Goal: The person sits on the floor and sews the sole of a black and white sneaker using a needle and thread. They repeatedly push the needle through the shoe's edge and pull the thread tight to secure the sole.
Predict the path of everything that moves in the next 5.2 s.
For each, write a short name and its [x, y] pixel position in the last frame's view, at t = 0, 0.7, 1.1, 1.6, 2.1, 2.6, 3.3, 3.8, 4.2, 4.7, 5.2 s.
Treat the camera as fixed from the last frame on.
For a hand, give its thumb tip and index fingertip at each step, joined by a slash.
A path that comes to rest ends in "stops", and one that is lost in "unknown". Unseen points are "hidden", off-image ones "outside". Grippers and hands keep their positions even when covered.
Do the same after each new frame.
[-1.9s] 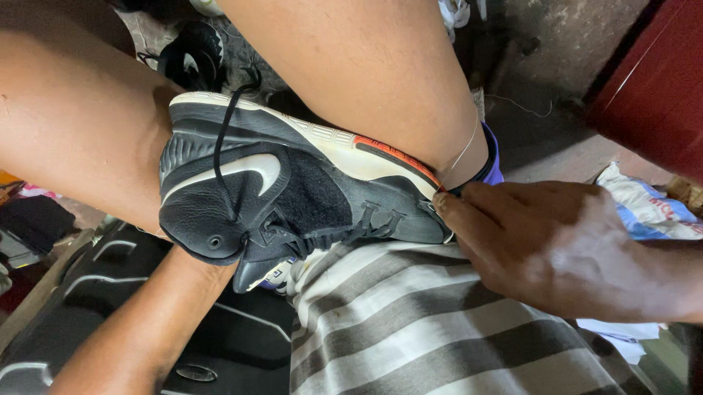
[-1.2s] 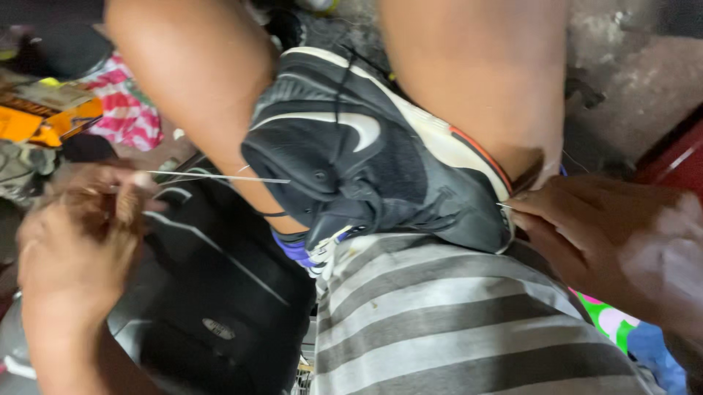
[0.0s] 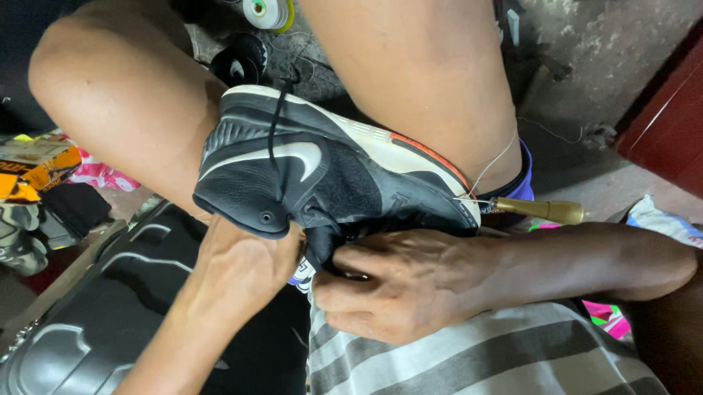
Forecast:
black and white high-top sneaker: [327, 173] [326, 184] [326, 187] [324, 187] [323, 186] [318, 188] [354, 180] [359, 175] [329, 181] [335, 178] [336, 178]
wooden-handled sewing awl: [527, 208] [483, 206] [479, 206] [476, 203] [480, 199] [526, 175] [570, 192] [556, 201] [540, 205] [520, 210] [501, 215]
white sewing thread: [492, 162] [486, 169] [487, 166] [487, 167] [484, 168] [479, 185] [490, 183] [494, 211] [473, 221] [552, 171] [480, 221]
left hand: [291, 236]/[286, 234] [318, 213]/[322, 187] [321, 205]/[324, 183] [323, 201]/[326, 184] [318, 198]/[322, 186] [303, 204]/[307, 196] [498, 219]/[488, 184] [448, 227]/[487, 117] [492, 256]/[488, 113] [496, 259]/[504, 109] [493, 249]/[488, 110]
right hand: [353, 321]/[354, 298] [508, 235]/[494, 202] [498, 219]/[501, 227] [492, 217]/[487, 196] [477, 216]/[523, 194] [501, 208]/[576, 163] [519, 210]/[580, 185] [515, 229]/[522, 217] [471, 201]/[475, 180] [675, 74]/[682, 51] [517, 205]/[500, 181]

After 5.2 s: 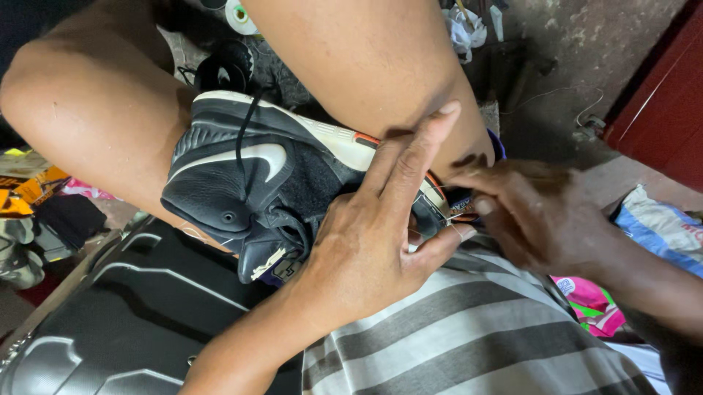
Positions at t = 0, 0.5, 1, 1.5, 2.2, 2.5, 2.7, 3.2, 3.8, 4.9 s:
black and white high-top sneaker: [299, 183] [304, 184] [306, 179] [304, 173] [307, 182] [306, 185] [308, 181] [319, 179] [303, 187] [312, 189]
wooden-handled sewing awl: [466, 211] [470, 201] [460, 194] [459, 188] [469, 205] [522, 185] [468, 191] [463, 198] [458, 204] [448, 199]
white sewing thread: [453, 217] [466, 199] [115, 225] [172, 214] [440, 213] [462, 198] [169, 216] [164, 214] [470, 156] [470, 156]
left hand: [452, 243]/[434, 114] [228, 243]/[227, 233] [79, 248]/[70, 256] [249, 241]/[241, 236] [267, 227]/[261, 228] [262, 248]/[253, 251] [278, 231]/[271, 199] [255, 256]/[236, 250] [282, 268]/[279, 186] [308, 280]/[310, 176]
right hand: [481, 200]/[463, 178] [429, 251]/[428, 178] [413, 226]/[418, 172] [416, 222]/[419, 170] [445, 244]/[443, 170] [480, 207]/[484, 207] [432, 209]/[447, 225] [407, 180]/[426, 199] [468, 208]/[446, 195] [478, 234]/[447, 192]

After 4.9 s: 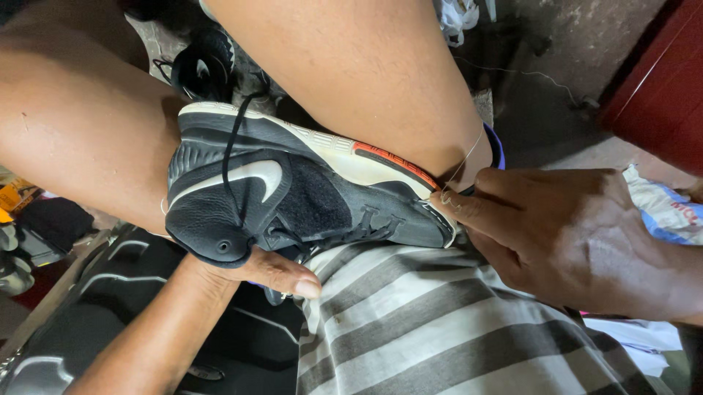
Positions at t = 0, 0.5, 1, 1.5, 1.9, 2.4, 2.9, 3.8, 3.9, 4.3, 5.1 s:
black and white high-top sneaker: [305, 192] [306, 194] [299, 190] [306, 176] [304, 177] [304, 176] [306, 184] [303, 184] [303, 186] [302, 183] [298, 187]
wooden-handled sewing awl: [448, 202] [443, 202] [438, 201] [445, 188] [448, 188] [433, 196] [431, 197] [429, 202] [429, 201] [431, 198] [453, 188]
white sewing thread: [467, 156] [467, 156] [480, 149] [212, 236] [178, 297] [162, 229] [176, 235] [481, 147] [478, 144] [482, 125] [433, 184]
left hand: [306, 288]/[302, 177] [315, 283]/[315, 179] [200, 267]/[212, 260] [226, 268]/[179, 242] [89, 344]/[113, 331] [258, 221]/[263, 202] [292, 211]/[296, 168] [299, 201]/[304, 164] [299, 202]/[304, 165] [295, 204]/[301, 167] [262, 243]/[261, 220]
right hand: [479, 236]/[447, 195] [460, 216]/[459, 205] [443, 212]/[457, 208] [437, 197]/[442, 182] [454, 199]/[454, 180] [446, 213]/[448, 196] [451, 214]/[451, 203] [444, 214]/[445, 204] [452, 216]/[449, 201] [443, 203]/[451, 186] [471, 208]/[477, 174]

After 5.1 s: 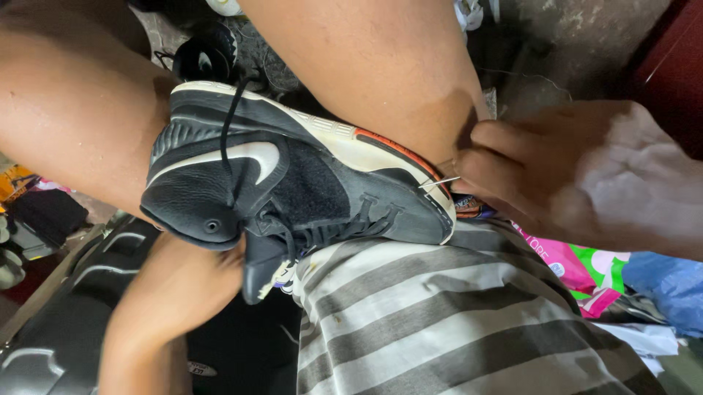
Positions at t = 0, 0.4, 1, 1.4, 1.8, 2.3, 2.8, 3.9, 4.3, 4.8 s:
black and white high-top sneaker: [297, 178] [293, 172] [294, 180] [287, 176] [280, 184] [298, 186] [297, 183] [283, 187] [286, 191] [282, 176]
wooden-handled sewing awl: [455, 179] [454, 189] [466, 190] [475, 188] [552, 187] [517, 185] hidden [637, 46] [593, 72] [483, 191]
white sewing thread: [434, 179] [469, 152] [462, 159] [462, 158] [486, 186] [469, 155] [424, 165] [519, 114] [461, 146] [443, 171]
left hand: [259, 233]/[259, 211] [358, 238]/[327, 253] [428, 203]/[421, 180] [427, 207]/[417, 187] [423, 220]/[405, 174] [446, 215]/[451, 172] [429, 183]/[421, 169] [459, 250]/[412, 93] [462, 240]/[418, 88] [330, 238]/[352, 208]
right hand: [474, 200]/[480, 165] [485, 218]/[460, 165] [506, 208]/[482, 185] [494, 195]/[499, 201] [540, 208]/[532, 197] [546, 205]/[525, 187] [491, 229]/[452, 205] [614, 57]/[615, 47] [578, 72]/[576, 54] [475, 205]/[461, 172]

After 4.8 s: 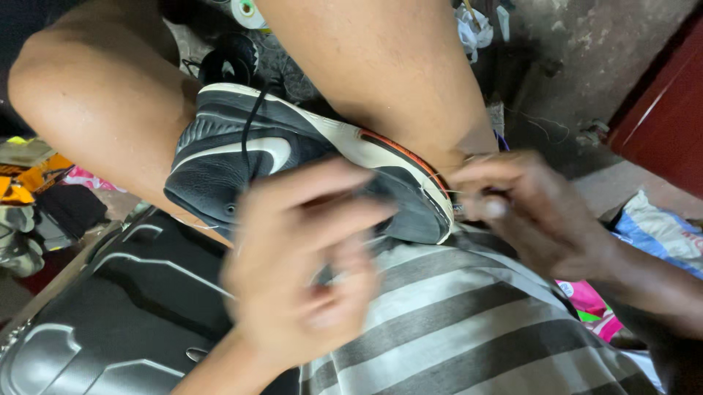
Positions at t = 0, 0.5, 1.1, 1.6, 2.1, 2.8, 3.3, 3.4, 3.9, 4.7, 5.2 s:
black and white high-top sneaker: [305, 162] [306, 176] [302, 171] [306, 179] [309, 180] [296, 174] [304, 174] [305, 184] [308, 185] [310, 181] [307, 178]
wooden-handled sewing awl: [483, 192] [461, 189] [454, 186] [488, 204] [541, 190] [552, 184] [560, 179] [484, 187] [445, 196] [437, 193] [433, 190]
white sewing thread: [448, 176] [445, 185] [428, 185] [462, 182] [457, 193] [158, 205] [451, 141] stops
left hand: [343, 222]/[364, 191] [242, 250]/[229, 250] [181, 244]/[176, 245] [262, 228]/[246, 231] [260, 240]/[259, 237] [259, 223]/[243, 228] [252, 280]/[235, 278] [259, 276]/[252, 210] [292, 274]/[285, 171] [304, 272]/[299, 167] [318, 259]/[309, 160]
right hand: [476, 206]/[463, 174] [413, 226]/[423, 160] [414, 218]/[418, 153] [491, 253]/[489, 156] [478, 199]/[491, 198] [389, 184]/[404, 189] [498, 163]/[481, 142] [486, 195]/[465, 171] [461, 212]/[434, 184] [477, 227]/[435, 186] [445, 203]/[443, 193]

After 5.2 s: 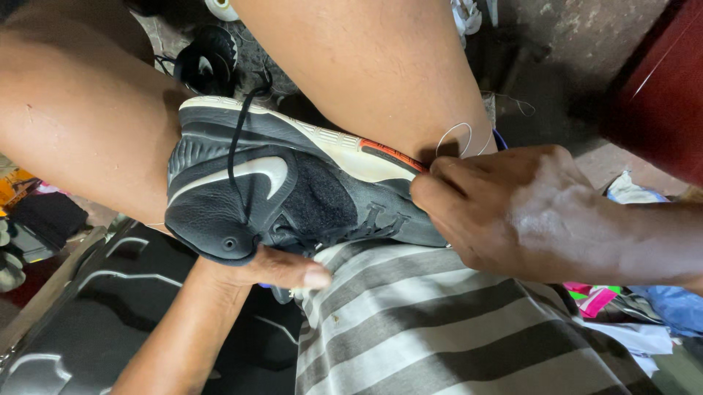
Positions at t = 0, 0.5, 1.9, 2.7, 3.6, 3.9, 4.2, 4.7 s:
wooden-handled sewing awl: [435, 195] [431, 193] [424, 190] [422, 196] [443, 183] [487, 158] [538, 168] [528, 184]
white sewing thread: [457, 140] [124, 252] [450, 134] [455, 138] [453, 140] [456, 150] [451, 166] [455, 161]
left hand: [322, 273]/[306, 167] [100, 265]/[95, 265] [283, 235]/[290, 186] [301, 215]/[304, 167] [297, 222]/[302, 186] [298, 221]/[306, 187] [219, 274]/[209, 251] [443, 194]/[444, 161]
right hand: [448, 207]/[446, 198] [452, 208]/[457, 196] [462, 206]/[433, 189] [465, 205]/[439, 199] [442, 203]/[486, 175] [466, 196]/[545, 147] [491, 192]/[559, 161] [485, 207]/[541, 175]

